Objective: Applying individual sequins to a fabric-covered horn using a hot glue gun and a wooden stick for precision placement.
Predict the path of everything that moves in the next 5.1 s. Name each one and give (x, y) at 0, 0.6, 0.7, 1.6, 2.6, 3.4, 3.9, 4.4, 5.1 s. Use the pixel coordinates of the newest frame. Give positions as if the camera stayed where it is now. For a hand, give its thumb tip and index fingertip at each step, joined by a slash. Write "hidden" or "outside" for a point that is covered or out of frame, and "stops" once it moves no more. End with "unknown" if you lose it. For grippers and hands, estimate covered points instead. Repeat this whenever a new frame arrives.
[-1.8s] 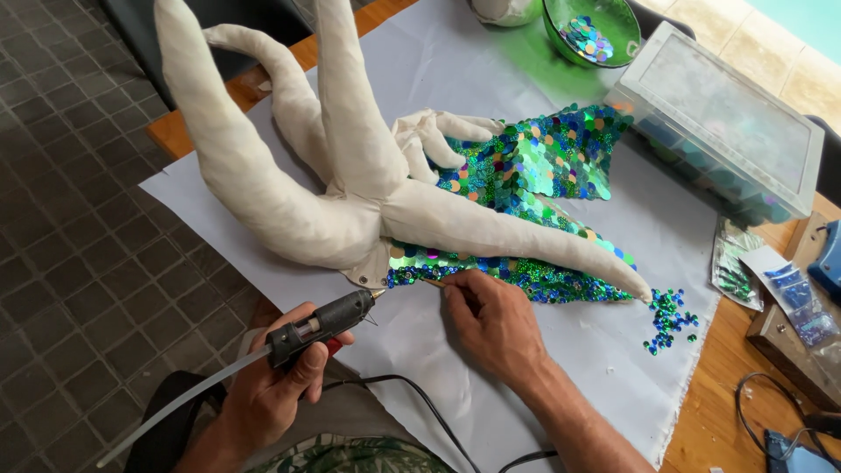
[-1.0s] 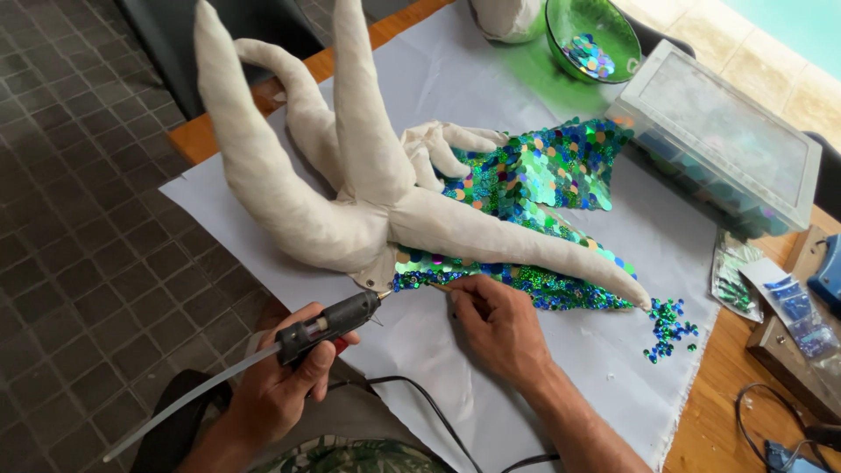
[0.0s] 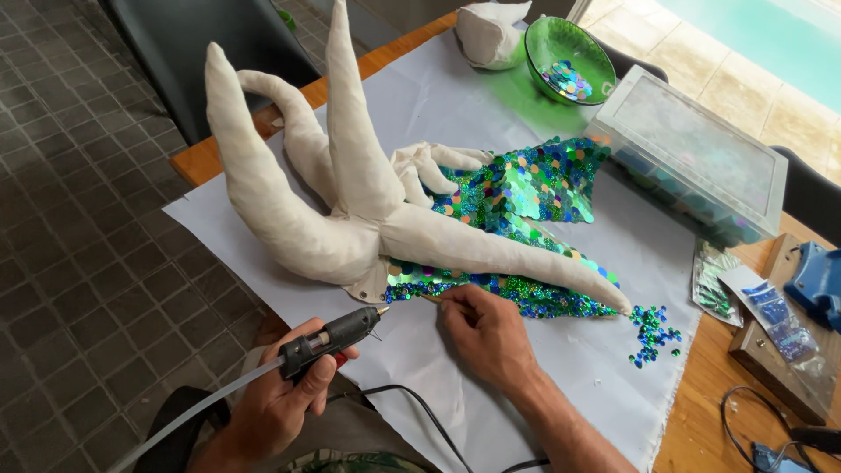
thin wooden stick: (430, 298) (431, 301) (432, 297) (427, 291) (476, 286) (447, 289) (428, 300) (437, 286) (426, 298)
right hand: (449, 306)/(440, 304) (446, 307)/(437, 305) (450, 304)/(440, 301) (442, 298)/(436, 292) (500, 294)/(490, 293) (459, 300)/(460, 294) (447, 309)/(443, 304) (449, 298)/(449, 292) (447, 309)/(442, 301)

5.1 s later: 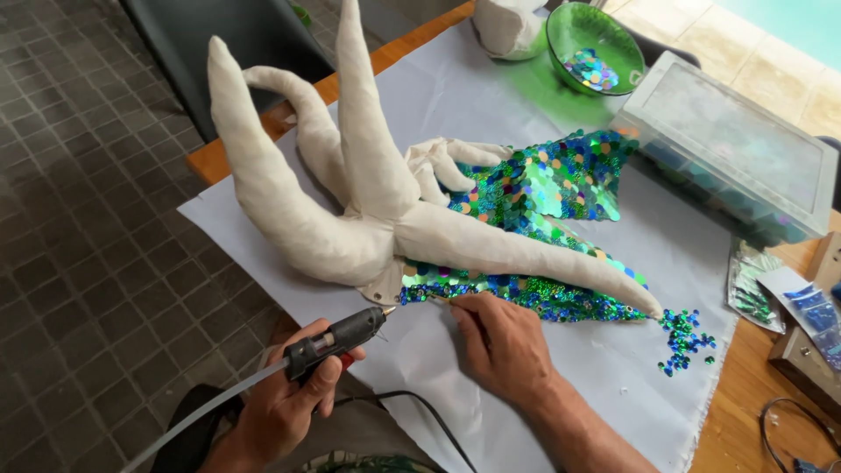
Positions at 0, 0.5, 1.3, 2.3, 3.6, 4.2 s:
thin wooden stick: (442, 300) (475, 283) (435, 318) (465, 300) (445, 294) (450, 292)
right hand: (463, 311)/(458, 303) (487, 293)/(487, 294) (461, 327)/(453, 324) (477, 308)/(470, 303) (464, 308)/(456, 297) (474, 308)/(469, 300)

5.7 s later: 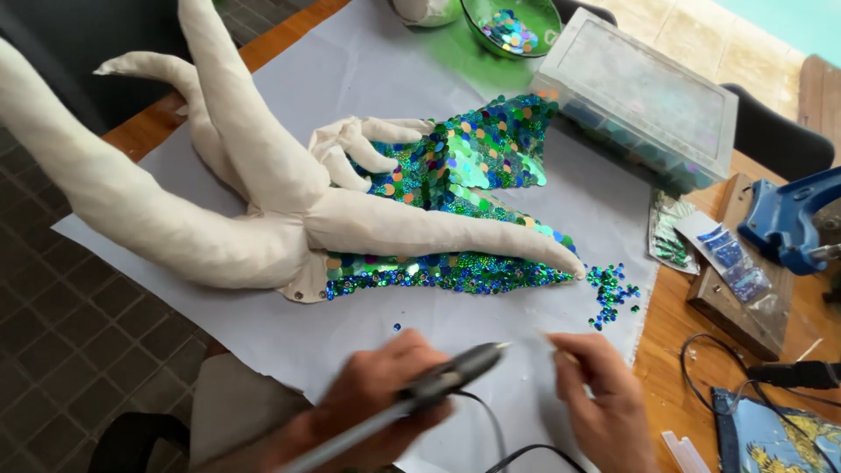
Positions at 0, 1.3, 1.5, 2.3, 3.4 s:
black hot glue gun: (444, 380) (349, 376) (347, 377) (344, 376) (372, 381)
thin wooden stick: (548, 338) (428, 308) (434, 299) (388, 309) hidden
left hand: (449, 407)/(450, 383) (345, 392)/(360, 378) (342, 393)/(356, 380) (338, 395)/(356, 377) (375, 398)/(380, 384)
right hand: (560, 360)/(553, 341) (451, 313)/(446, 307) (451, 314)/(451, 297) (412, 316)/(407, 309) (636, 366)/(617, 357)

